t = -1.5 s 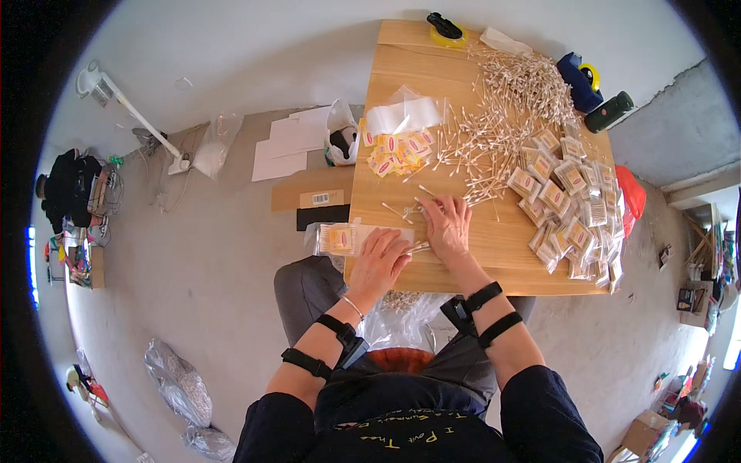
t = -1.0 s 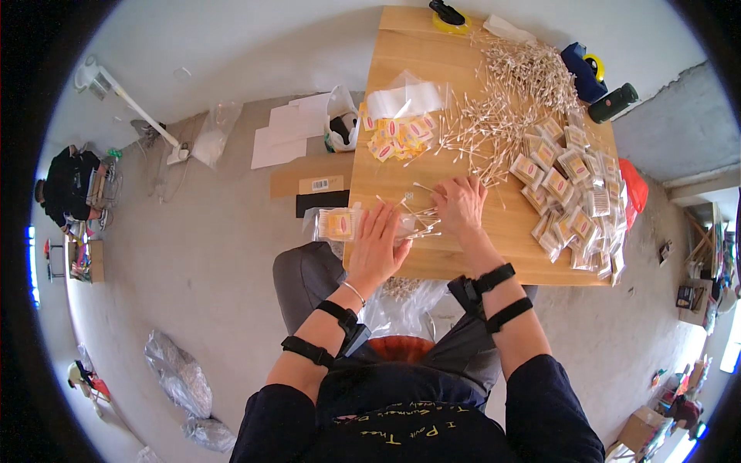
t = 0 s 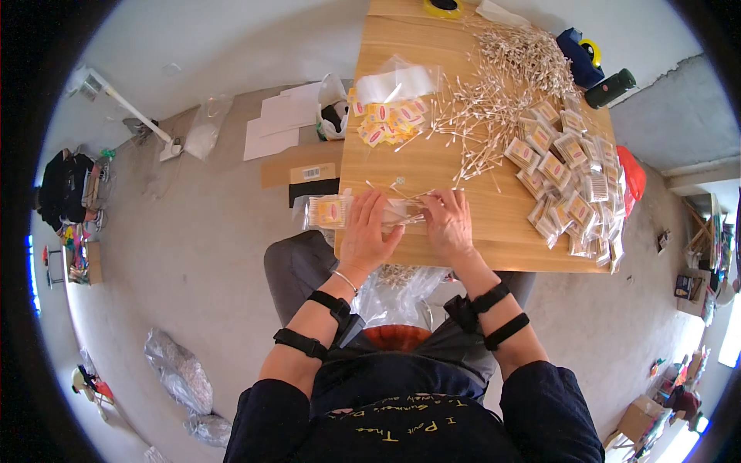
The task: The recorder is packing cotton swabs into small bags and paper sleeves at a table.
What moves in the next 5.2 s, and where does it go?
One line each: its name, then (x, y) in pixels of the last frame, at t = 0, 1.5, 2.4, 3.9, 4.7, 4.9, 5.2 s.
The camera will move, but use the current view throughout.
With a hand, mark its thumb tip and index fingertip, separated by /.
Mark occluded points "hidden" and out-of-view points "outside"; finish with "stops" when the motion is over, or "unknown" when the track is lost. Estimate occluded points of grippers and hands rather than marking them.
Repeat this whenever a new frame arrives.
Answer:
bunch of cotton swabs: (405, 211) hidden (400, 216) (383, 219) (388, 213) (396, 211) (400, 211)
right hand: (424, 212)/(423, 205) (442, 182)/(441, 172) (415, 200)/(414, 190) (382, 246)/(390, 206) (397, 229)/(409, 191) (428, 219)/(440, 185) (419, 220)/(424, 190)

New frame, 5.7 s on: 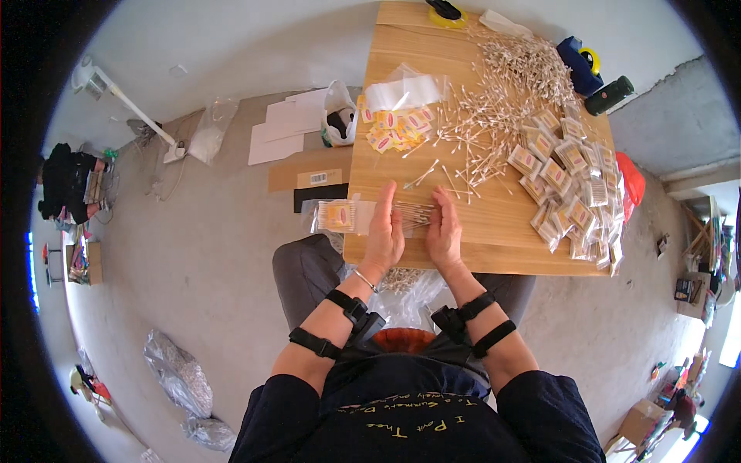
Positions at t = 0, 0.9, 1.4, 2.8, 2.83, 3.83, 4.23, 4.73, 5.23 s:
left hand: (397, 210)/(391, 183) (399, 230)/(396, 209) (397, 230)/(402, 221) (382, 213)/(382, 187) (380, 212)/(380, 187) unknown
right hand: (434, 212)/(434, 194) (424, 218)/(424, 211) (423, 215)/(425, 206) (427, 211)/(422, 191) (425, 211)/(422, 191) (417, 186)/(416, 182) (426, 188)/(423, 183) (447, 206)/(442, 196) (422, 198)/(415, 186)

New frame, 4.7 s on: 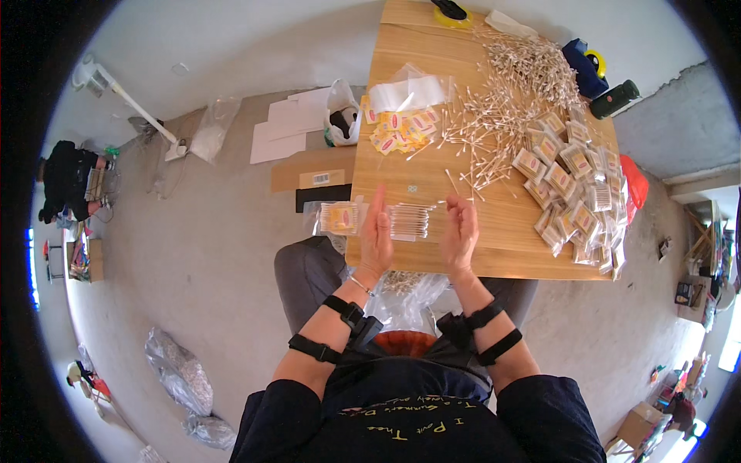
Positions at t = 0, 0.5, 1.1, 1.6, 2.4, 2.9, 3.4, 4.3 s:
right hand: (451, 209)/(446, 199) (425, 201)/(419, 189) (440, 204)/(428, 186) (397, 230)/(418, 194) (388, 243)/(407, 206) (388, 243)/(407, 207) (390, 247)/(407, 204) (397, 243)/(407, 203)

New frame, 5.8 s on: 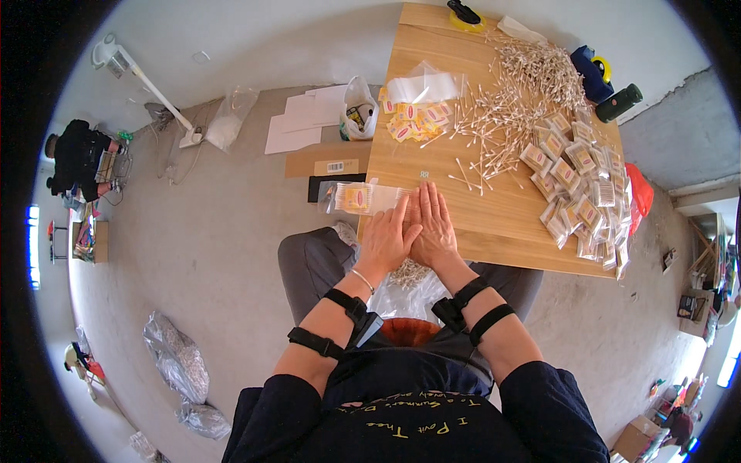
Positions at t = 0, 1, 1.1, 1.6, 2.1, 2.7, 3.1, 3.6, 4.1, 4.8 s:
bunch of cotton swabs: (411, 204) (412, 202) (411, 202) (413, 203) (411, 206) (405, 207) (404, 208) (399, 205) stops
left hand: (419, 225)/(405, 198) (415, 218)/(406, 195) (414, 218)/(406, 194) (410, 215)/(405, 195) (409, 189)/(409, 183) (396, 197)/(399, 176) (385, 195)/(399, 179) (383, 192)/(395, 174) (391, 197)/(394, 175) (380, 215)/(381, 195)
right hand: (406, 224)/(418, 190) (402, 225)/(417, 189) (402, 225)/(417, 189) (403, 224)/(417, 189) (384, 241)/(417, 191) (389, 236)/(417, 194) (389, 238)/(416, 199) (391, 224)/(413, 194) stops

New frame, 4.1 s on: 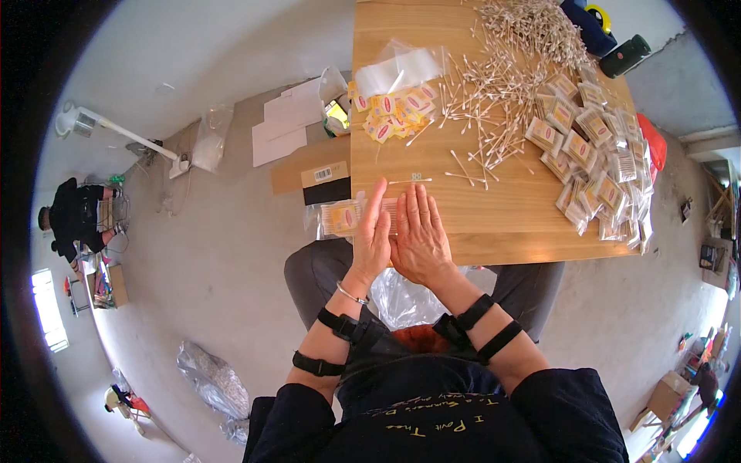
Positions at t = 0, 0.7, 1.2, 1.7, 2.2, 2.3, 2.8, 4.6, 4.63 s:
left hand: (383, 210)/(382, 182) (374, 232)/(371, 209) (406, 257)/(390, 229) (410, 255)/(391, 223) (411, 250)/(390, 218) (411, 250)/(389, 218) (412, 245)/(390, 212) (377, 213)/(376, 187) (376, 213)/(376, 186)

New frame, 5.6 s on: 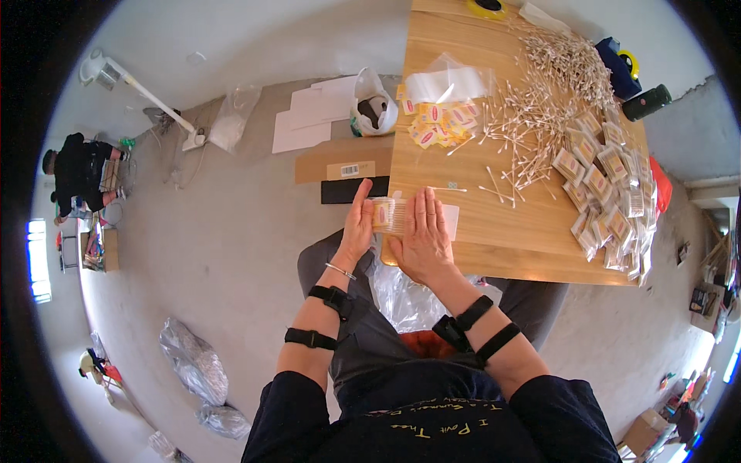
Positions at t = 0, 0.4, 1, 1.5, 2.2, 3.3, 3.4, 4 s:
bunch of cotton swabs: (399, 216) (405, 216) (384, 214) (379, 213) (372, 213) (372, 213) (372, 213) hidden
small bunch of cotton swabs: (498, 189) (498, 189) (498, 189) (498, 189) (500, 190) (451, 227) stops
left hand: (368, 200)/(367, 180) (347, 196)/(351, 175) (344, 195)/(361, 175) (351, 197)/(365, 177) (471, 243)/(464, 219) (444, 233)/(449, 216) (444, 233)/(449, 214) (392, 185)/(376, 162)
right hand: (391, 238)/(413, 197) (413, 215)/(434, 180) (408, 207)/(419, 178) (403, 206)/(414, 178) (445, 232)/(467, 194) (465, 233)/(461, 220) (468, 230)/(464, 216) (502, 192)/(502, 182)

